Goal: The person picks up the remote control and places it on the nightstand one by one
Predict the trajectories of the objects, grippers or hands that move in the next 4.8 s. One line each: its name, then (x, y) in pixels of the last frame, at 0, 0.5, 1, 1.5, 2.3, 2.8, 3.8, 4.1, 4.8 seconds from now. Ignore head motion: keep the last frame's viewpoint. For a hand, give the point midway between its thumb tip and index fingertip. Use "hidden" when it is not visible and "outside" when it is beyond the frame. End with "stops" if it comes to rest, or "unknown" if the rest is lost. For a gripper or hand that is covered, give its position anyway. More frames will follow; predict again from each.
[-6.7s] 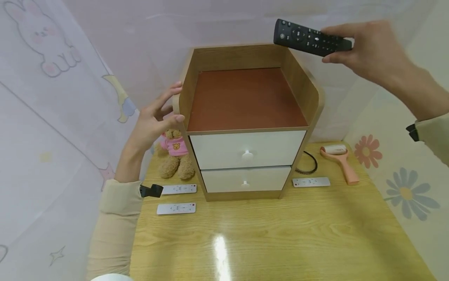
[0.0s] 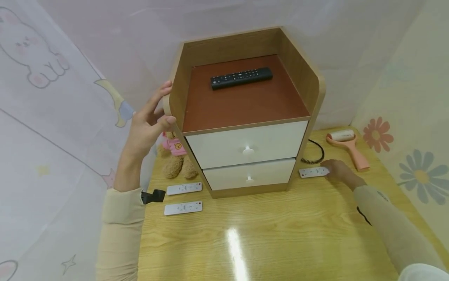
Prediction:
white remote control: (316, 172) (316, 172) (322, 172) (326, 165) (332, 141) (338, 124) (356, 77) (357, 61) (340, 40)
right hand: (318, 171) (318, 172) (324, 173) (328, 168) (333, 146) (339, 128) (358, 86) (358, 70) (347, 50)

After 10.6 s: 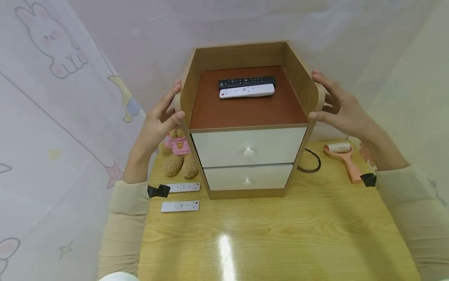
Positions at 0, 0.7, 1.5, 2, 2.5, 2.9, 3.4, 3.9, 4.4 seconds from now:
white remote control: (180, 206) (180, 206) (180, 206) (182, 203) (182, 205) (184, 203) (187, 202) (193, 192) (201, 181)
left hand: (175, 100) (169, 148) (175, 207) (170, 208) (170, 209) (170, 207) (174, 206) (180, 197) (184, 187)

